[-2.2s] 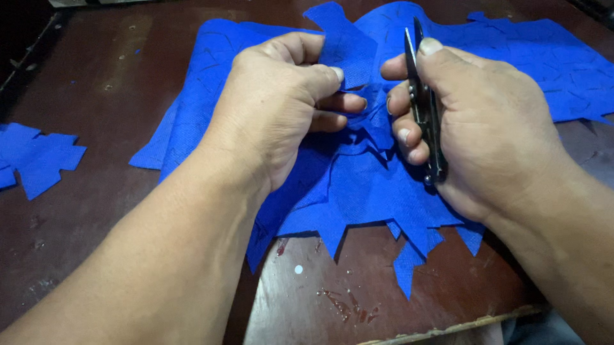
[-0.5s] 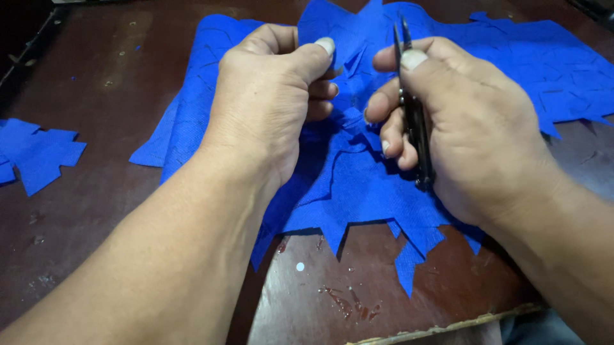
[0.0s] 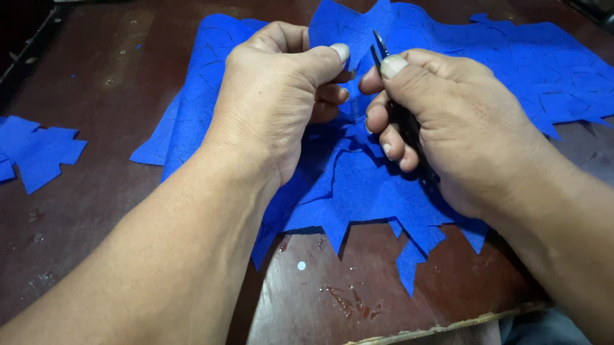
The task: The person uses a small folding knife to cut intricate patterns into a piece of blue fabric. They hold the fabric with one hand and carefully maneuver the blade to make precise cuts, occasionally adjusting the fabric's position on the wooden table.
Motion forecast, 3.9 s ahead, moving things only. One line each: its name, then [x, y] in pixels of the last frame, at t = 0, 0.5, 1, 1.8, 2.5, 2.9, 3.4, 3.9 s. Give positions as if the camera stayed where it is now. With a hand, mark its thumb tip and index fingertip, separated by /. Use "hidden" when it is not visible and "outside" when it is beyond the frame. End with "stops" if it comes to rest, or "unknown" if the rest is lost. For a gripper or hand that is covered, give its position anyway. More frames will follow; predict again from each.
left hand: [348, 49]/[316, 56] [331, 32]/[330, 44] [327, 27]/[326, 39] [326, 29]/[328, 38] [333, 31]/[331, 41] [334, 33]/[335, 44] [344, 38]/[340, 51] [353, 56]/[343, 53]
right hand: [385, 57]/[364, 87] [379, 67]/[362, 92] [372, 71]/[357, 98] [370, 72]/[359, 97] [370, 73]/[359, 96] [369, 73]/[361, 95] [371, 70]/[371, 94] [373, 69]/[365, 93]

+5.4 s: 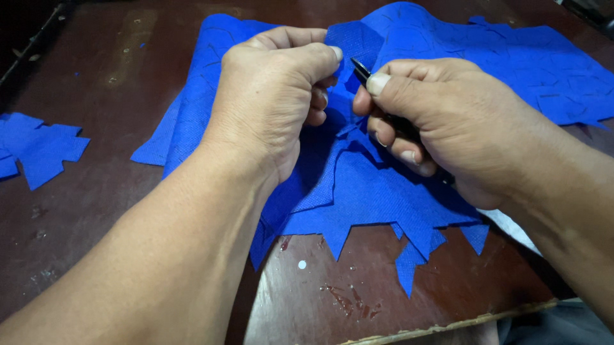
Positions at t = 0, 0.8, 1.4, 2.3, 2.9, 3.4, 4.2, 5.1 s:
left hand: [341, 52]/[333, 46] [336, 53]/[331, 38] [349, 56]/[337, 49] [349, 57]/[337, 48] [357, 55]/[344, 53] [357, 54]/[344, 53] [350, 56]/[341, 54] [341, 47]/[329, 45]
right hand: [370, 82]/[360, 109] [377, 73]/[361, 103] [378, 71]/[365, 105] [371, 82]/[366, 108] [377, 72]/[378, 110] [379, 76]/[383, 107] [378, 75]/[375, 127] [381, 73]/[375, 113]

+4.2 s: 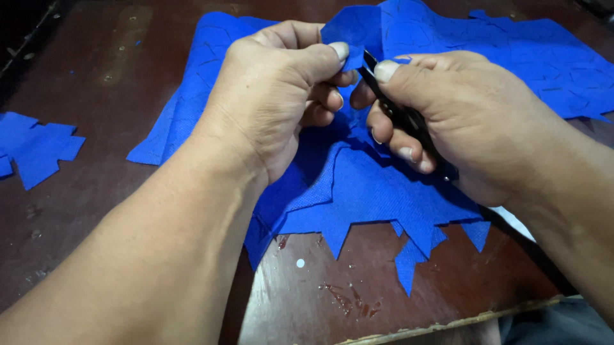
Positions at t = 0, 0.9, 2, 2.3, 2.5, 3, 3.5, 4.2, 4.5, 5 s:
left hand: [348, 49]/[338, 47] [339, 40]/[326, 38] [340, 44]/[333, 37] [361, 51]/[354, 43] [357, 47]/[343, 51] [370, 55]/[349, 62] [368, 52]/[341, 70] [359, 53]/[334, 61] [341, 51]/[334, 46] [335, 28]/[331, 47]
right hand: [376, 69]/[373, 122] [379, 67]/[374, 107] [392, 61]/[357, 89] [384, 68]/[371, 105] [385, 66]/[375, 103] [384, 62]/[380, 99] [382, 69]/[386, 99] [382, 64]/[368, 92] [396, 53]/[368, 87] [384, 73]/[377, 126]

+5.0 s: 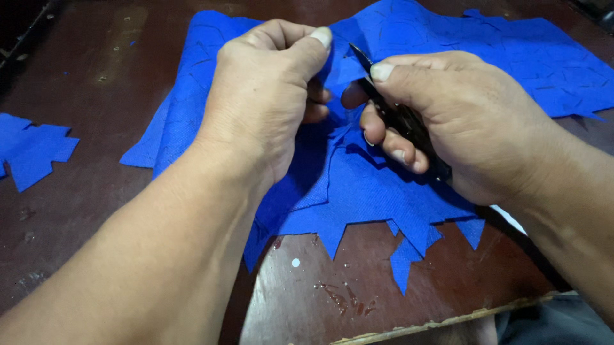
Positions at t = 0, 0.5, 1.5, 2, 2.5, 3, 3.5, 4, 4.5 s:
black thread snips: [397, 113] [395, 116] [397, 116] [397, 116] [397, 115] [420, 98] [418, 98] [406, 110] [407, 111]
large blue fabric sheet: [355, 134] [354, 132] [357, 133] [358, 135] [358, 134] [367, 125] stops
small blue fabric cutout: hidden hidden hidden hidden [356, 77] [337, 75] [342, 77] [317, 47] [286, 93]
left hand: [329, 29]/[325, 48] [331, 37]/[323, 48] [344, 38]/[335, 67] [348, 41]/[339, 68] [359, 42]/[337, 70] [332, 78]/[343, 42] outside/[346, 43] [311, 25]/[297, 26] [281, 76]/[278, 56]
right hand: [377, 73]/[371, 126] [370, 71]/[347, 105] [369, 65]/[383, 105] [373, 68]/[383, 105] [374, 72]/[384, 102] [408, 45]/[380, 69] [414, 41]/[382, 68] [398, 53]/[369, 74] [400, 55]/[372, 73]

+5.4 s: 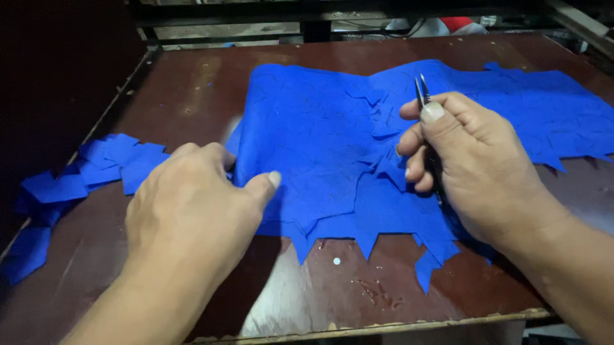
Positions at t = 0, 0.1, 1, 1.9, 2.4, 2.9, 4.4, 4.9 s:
black thread snips: [432, 149] [433, 144] [389, 153] [397, 142] [407, 183] [392, 191] [364, 182] [356, 177]
large blue fabric sheet: [379, 149] [384, 144] [351, 134] [370, 114] [367, 123] [374, 120] [360, 114] [354, 113]
left hand: [275, 175]/[236, 183] [265, 168]/[251, 170] [237, 102]/[237, 142] [328, 101]/[344, 135] [295, 124]/[289, 127] [305, 106]/[299, 119] [311, 129]/[310, 131] [315, 129]/[320, 134]
right hand: [427, 105]/[405, 116] [430, 105]/[409, 113] [352, 113]/[364, 122] [355, 129]/[371, 128] [395, 134]/[365, 151] [375, 147]/[349, 170] [342, 134]/[326, 167] [338, 129]/[326, 154]

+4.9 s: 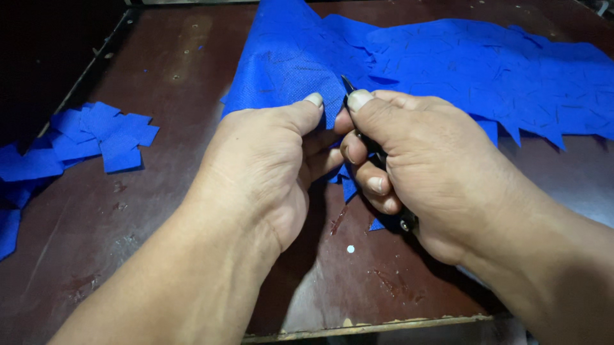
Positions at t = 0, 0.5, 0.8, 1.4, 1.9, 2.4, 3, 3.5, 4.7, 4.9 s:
black thread snips: [375, 153] [373, 151] [374, 152] [373, 152] [372, 151] [371, 146] [379, 154] [433, 85] [394, 134] [396, 129]
large blue fabric sheet: [376, 77] [376, 75] [377, 73] [377, 74] [376, 76] [375, 71] [378, 74] [379, 104] [394, 145] [394, 149]
left hand: [327, 97]/[333, 102] [326, 98]/[333, 103] [326, 99]/[333, 103] [316, 91]/[325, 100] [317, 93]/[323, 108] [320, 91]/[329, 100] [317, 93]/[330, 106] [298, 117]/[297, 111] [309, 85]/[280, 90] [308, 84]/[286, 85]
right hand: [356, 96]/[339, 126] [351, 94]/[337, 125] [352, 98]/[341, 127] [351, 94]/[352, 138] [346, 91]/[352, 138] [348, 88]/[350, 131] [355, 100]/[345, 130] [425, 26]/[404, 53] [359, 95]/[340, 136] [360, 88]/[340, 130]

